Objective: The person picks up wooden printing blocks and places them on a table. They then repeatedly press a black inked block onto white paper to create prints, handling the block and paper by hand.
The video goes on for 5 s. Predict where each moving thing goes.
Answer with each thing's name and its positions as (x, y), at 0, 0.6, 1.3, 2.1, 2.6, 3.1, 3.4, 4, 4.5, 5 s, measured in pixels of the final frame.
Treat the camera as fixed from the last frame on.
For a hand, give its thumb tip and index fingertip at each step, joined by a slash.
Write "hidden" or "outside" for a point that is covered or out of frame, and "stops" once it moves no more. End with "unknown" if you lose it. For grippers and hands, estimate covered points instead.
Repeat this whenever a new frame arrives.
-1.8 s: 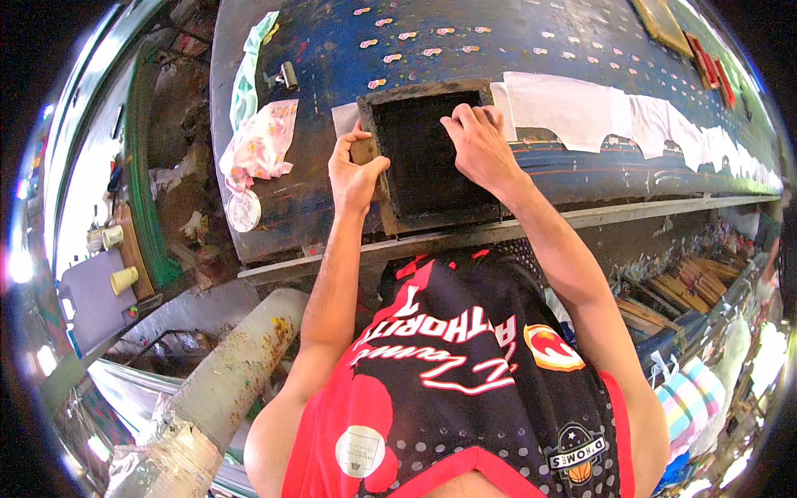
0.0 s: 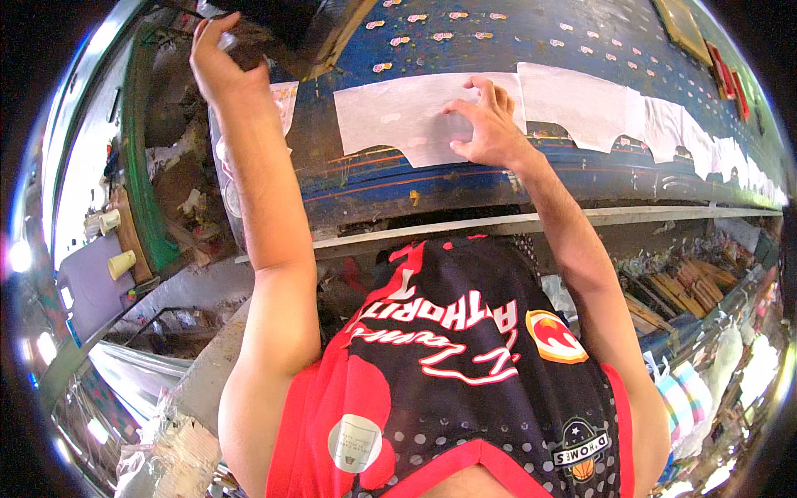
black-inked wooden screen-printing frame: (284, 15) (247, 71) (250, 72) (264, 65) (424, 127) (422, 80) (413, 36) (432, 144) (438, 142) (438, 141)
left hand: (234, 21)/(219, 11) (199, 121)/(191, 109) (205, 123)/(196, 114) (209, 125)/(188, 124) (370, 140)/(349, 117) (357, 88)/(330, 60) (283, 14)/outside (380, 149)/(360, 125) (385, 145)/(366, 121) (385, 139)/(368, 116)
right hand: (457, 136)/(447, 111) (460, 144)/(453, 116) (460, 143)/(452, 114) (466, 138)/(460, 106) (545, 162)/(553, 143) (529, 102)/(534, 76) (542, 38)/(523, 17) (508, 156)/(503, 147) (510, 153)/(505, 148) (510, 150)/(509, 147)

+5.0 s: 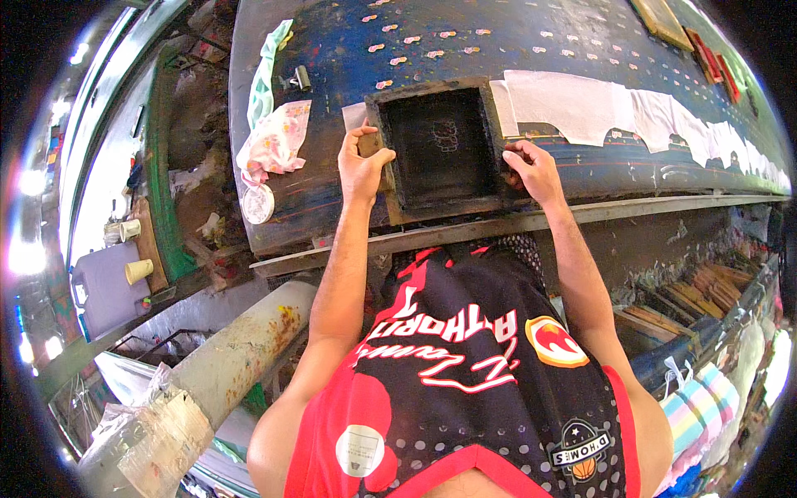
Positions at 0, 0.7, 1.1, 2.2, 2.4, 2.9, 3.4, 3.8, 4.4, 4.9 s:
left hand: (390, 150)/(373, 130) (392, 149)/(374, 130) (389, 148)/(371, 129) (387, 145)/(374, 124) (393, 152)/(387, 140) (433, 314)/(435, 314) (411, 361)/(412, 354) (362, 368)/(362, 362) (285, 379)/(284, 375) (286, 374)/(285, 373)
right hand: (506, 153)/(505, 152) (507, 151)/(506, 151) (506, 151)/(503, 150) (504, 155)/(501, 147) (510, 167)/(508, 160) (467, 313)/(471, 311) (435, 339)/(441, 334) (391, 340)/(392, 330) (317, 378)/(319, 362) (325, 380)/(327, 367)

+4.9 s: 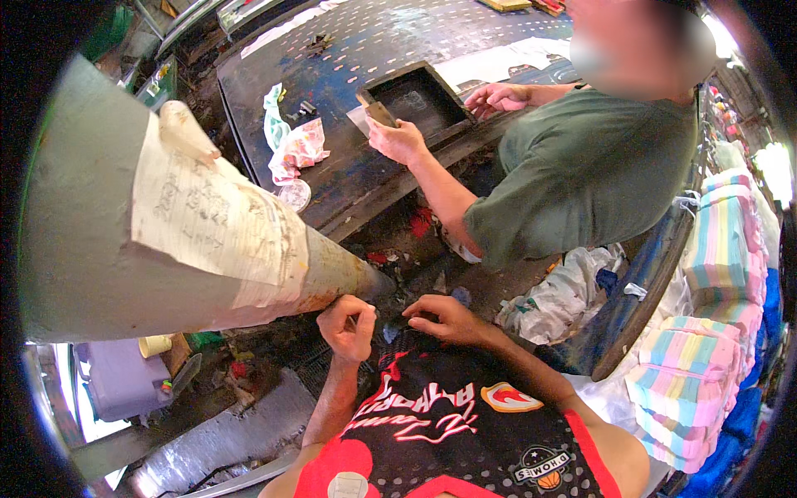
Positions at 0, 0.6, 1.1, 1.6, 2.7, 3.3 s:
left hand: (366, 307)/(364, 313) (351, 291)/(358, 314) (355, 293)/(360, 318) (356, 294)/(358, 322) (352, 297)/(356, 324) (360, 300)/(357, 320)
right hand: (410, 325)/(405, 317) (407, 322)/(402, 314) (412, 323)/(407, 315) (408, 329)/(401, 319) (419, 339)/(410, 328) (427, 335)/(418, 324)

